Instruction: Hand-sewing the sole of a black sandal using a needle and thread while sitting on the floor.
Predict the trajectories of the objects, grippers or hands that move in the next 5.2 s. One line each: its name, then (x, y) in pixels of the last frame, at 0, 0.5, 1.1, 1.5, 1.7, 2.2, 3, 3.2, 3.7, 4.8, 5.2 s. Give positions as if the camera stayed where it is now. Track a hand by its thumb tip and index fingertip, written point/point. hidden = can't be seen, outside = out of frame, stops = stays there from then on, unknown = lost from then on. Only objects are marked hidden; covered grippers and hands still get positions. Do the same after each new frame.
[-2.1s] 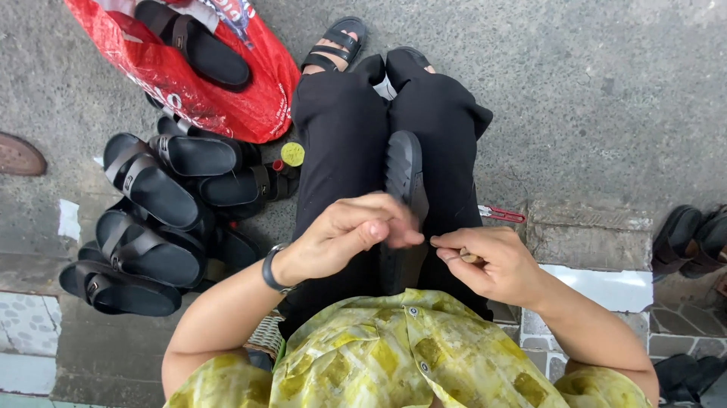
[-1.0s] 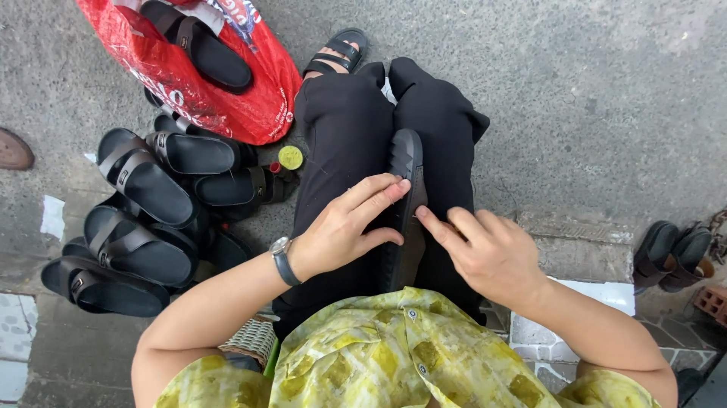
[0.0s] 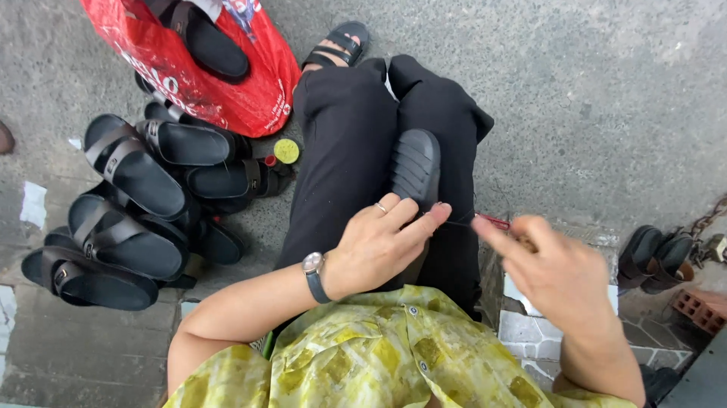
black sandal with ridged sole: (413, 193) (423, 201) (428, 215) (428, 215) (428, 215) (406, 216) (429, 205) (419, 189) (418, 193) stops
wooden-handled sewing awl: (517, 237) (553, 244) (483, 256) (454, 232) (464, 224) (442, 222) (445, 227) (468, 229) (442, 233) (472, 246) (453, 229)
thin dark thread: (454, 223) (447, 227) (438, 231) (376, 169) (389, 195) (322, 181) (414, 216) hidden hidden (438, 225) (391, 180)
left hand: (421, 229)/(446, 203) (422, 235)/(417, 239) (398, 181)/(432, 201) (348, 85)/(356, 110) (372, 182)/(396, 141) (408, 229)/(409, 171) (412, 233)/(413, 211) (435, 231)/(430, 213) (428, 218)/(418, 230) (411, 199)/(432, 213) (368, 88)/(375, 140)
right hand: (515, 237)/(481, 214) (572, 232)/(565, 217) (457, 247)/(452, 241) (453, 236)/(440, 210) (464, 232)/(439, 211) (449, 231)/(423, 204) (445, 236)/(442, 220) (476, 240)/(452, 215) (457, 239)/(443, 229) (455, 239)/(447, 237) (435, 223)/(431, 214)

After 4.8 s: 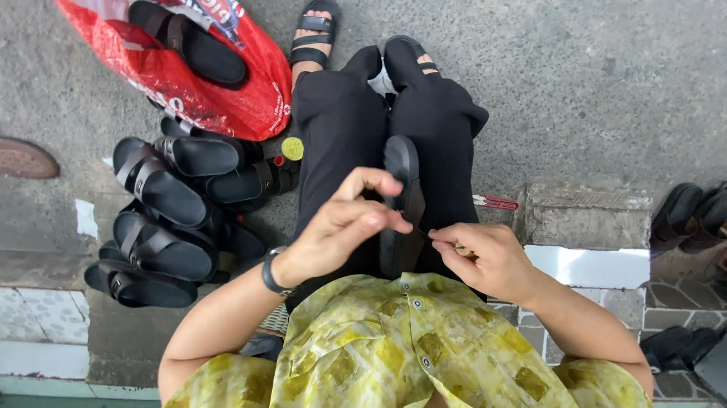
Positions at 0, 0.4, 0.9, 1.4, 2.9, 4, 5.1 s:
black sandal with ridged sole: (402, 204) (402, 204) (389, 206) (391, 209) (390, 203) (390, 214) (391, 213)
wooden-handled sewing awl: (461, 248) (440, 231) (442, 212) (419, 219) (435, 225) (442, 234) (420, 213)
thin dark thread: (420, 231) (367, 186) (323, 166) (323, 166) (416, 220) (368, 186) hidden
left hand: (382, 214)/(408, 225) (324, 94)/(340, 149) (395, 224)/(386, 172) (398, 234)/(387, 184) (396, 227)/(391, 236) (336, 117)/(349, 166) (390, 238)/(371, 232)
right hand: (444, 241)/(435, 240) (420, 226)/(415, 218) (440, 216)/(406, 199) (414, 222)/(413, 209) (446, 241)/(437, 230) (421, 227)/(416, 222) (419, 220)/(415, 203)

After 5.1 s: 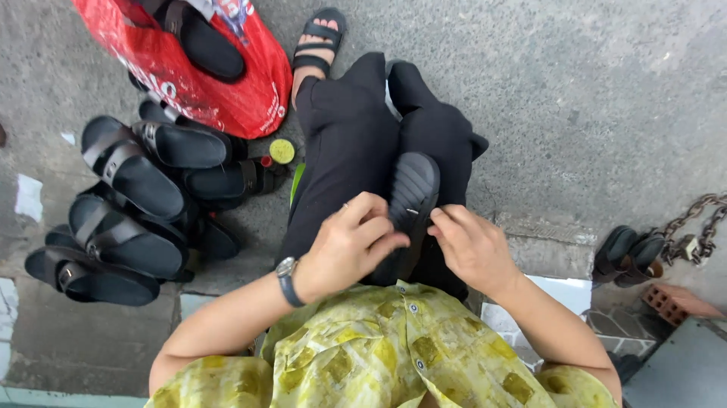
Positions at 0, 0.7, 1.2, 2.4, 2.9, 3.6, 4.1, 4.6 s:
black sandal with ridged sole: (409, 215) (409, 197) (413, 202) (417, 221) (417, 221) (410, 222) stops
wooden-handled sewing awl: (434, 219) (485, 231) (460, 220) (469, 248) (455, 223) (451, 221) (436, 221) (437, 222)
thin dark thread: hidden (438, 220) hidden (432, 230) (377, 181) (344, 181) (374, 198) (402, 214)
left hand: (409, 238)/(390, 231) (403, 215)/(418, 209) (438, 221)/(431, 224) (405, 196)/(423, 226) (329, 126)/(329, 117) (412, 234)/(412, 186) (396, 242)/(400, 242) (398, 217)/(404, 211)
right hand: (432, 225)/(431, 208) (489, 250)/(465, 223) (461, 227)/(456, 215) (447, 236)/(439, 234) (462, 225)/(440, 207) (458, 226)/(425, 207) (434, 228)/(432, 207) (439, 226)/(435, 211)

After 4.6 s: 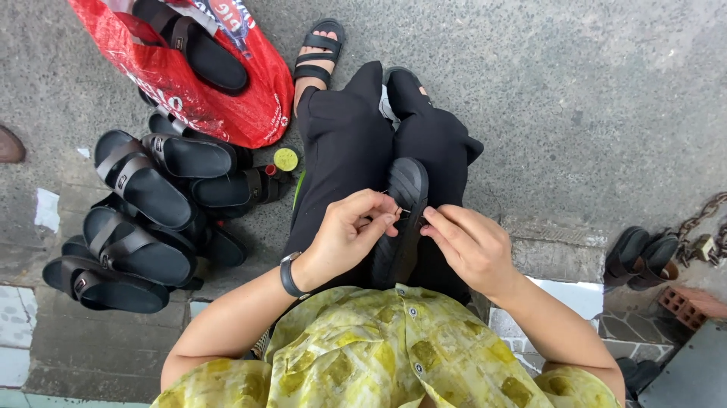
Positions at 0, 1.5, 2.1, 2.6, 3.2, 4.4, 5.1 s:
black sandal with ridged sole: (402, 222) (419, 205) (412, 220) (412, 220) (406, 224) (404, 222) (407, 207)
wooden-handled sewing awl: (429, 219) hidden (471, 248) (456, 236) (455, 219) (426, 221) (500, 256)
thin dark thread: (394, 212) (454, 209) (435, 227) (396, 184) (352, 155) (395, 211) (420, 214)
left hand: (391, 215)/(397, 209) (434, 238)/(422, 223) (389, 186)/(406, 210) (381, 109)/(384, 154) (411, 234)/(410, 186) (396, 226)/(395, 203) (426, 219)/(425, 221)
right hand: (431, 223)/(426, 208) (511, 226)/(502, 215) (448, 243)/(443, 241) (434, 228)/(426, 228) (457, 225)/(423, 206) (425, 224)/(425, 207) (470, 254)/(464, 244)

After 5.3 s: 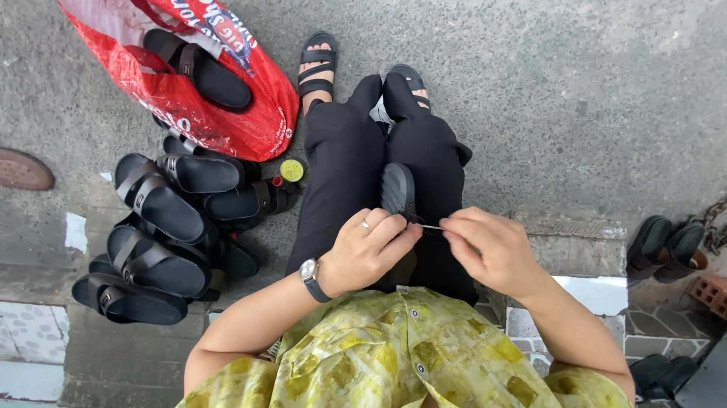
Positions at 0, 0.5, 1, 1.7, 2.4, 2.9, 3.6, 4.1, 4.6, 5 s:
black sandal with ridged sole: (399, 213) (403, 212) (404, 217) (400, 232) (400, 232) (393, 240) (388, 230) (393, 226) stops
wooden-handled sewing awl: (441, 229) (442, 224) (434, 231) (455, 244) (449, 225) (441, 226) (417, 220) (413, 214) (419, 214) (415, 209)
thin dark thread: (418, 220) hidden hidden (421, 228) (375, 199) hidden hidden (387, 208) (359, 196) (333, 184)
left hand: (421, 223)/(419, 231) (423, 225)/(417, 232) (414, 235)/(407, 239) (374, 195)/(405, 206) (376, 199)/(383, 166) (402, 240)/(400, 199) (379, 251)/(385, 248) (383, 206)/(386, 201) (392, 222)/(393, 219) (393, 212)/(390, 183)
right hand: (450, 229)/(439, 222) (451, 221)/(444, 219) (441, 229)/(433, 233) (431, 242)/(432, 252) (456, 226)/(425, 210) (448, 231)/(413, 214) (422, 227)/(418, 213) (421, 220)/(416, 208) (427, 214)/(415, 198) (421, 215)/(415, 199)

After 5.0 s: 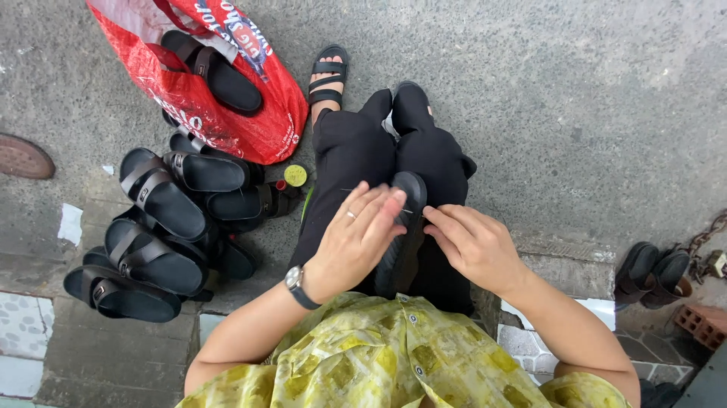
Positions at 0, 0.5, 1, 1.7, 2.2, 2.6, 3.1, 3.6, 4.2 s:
black sandal with ridged sole: (403, 233) (403, 233) (403, 233) (403, 234) (414, 230) stops
wooden-handled sewing awl: (425, 218) (424, 219) (422, 220) (426, 222) (450, 235) (453, 225) (460, 232) (453, 225) (443, 221)
thin dark thread: (348, 189) (395, 220) (396, 214) (411, 220) (427, 221) (440, 222) (433, 224) (433, 226) hidden
left hand: (404, 219)/(404, 190) (393, 228)/(396, 227) (388, 217)/(390, 216) (409, 226)/(413, 220) (427, 232)/(426, 211) (438, 220)/(431, 224) (435, 216)/(428, 221) (435, 221)/(431, 221) (424, 225)/(422, 227)
right hand: (431, 224)/(426, 208) (432, 226)/(425, 210) (429, 225)/(422, 212) (435, 227)/(420, 206) (475, 241)/(446, 228) (459, 228)/(451, 222) (436, 227)/(434, 225) (440, 228)/(437, 228) (459, 232)/(445, 224)

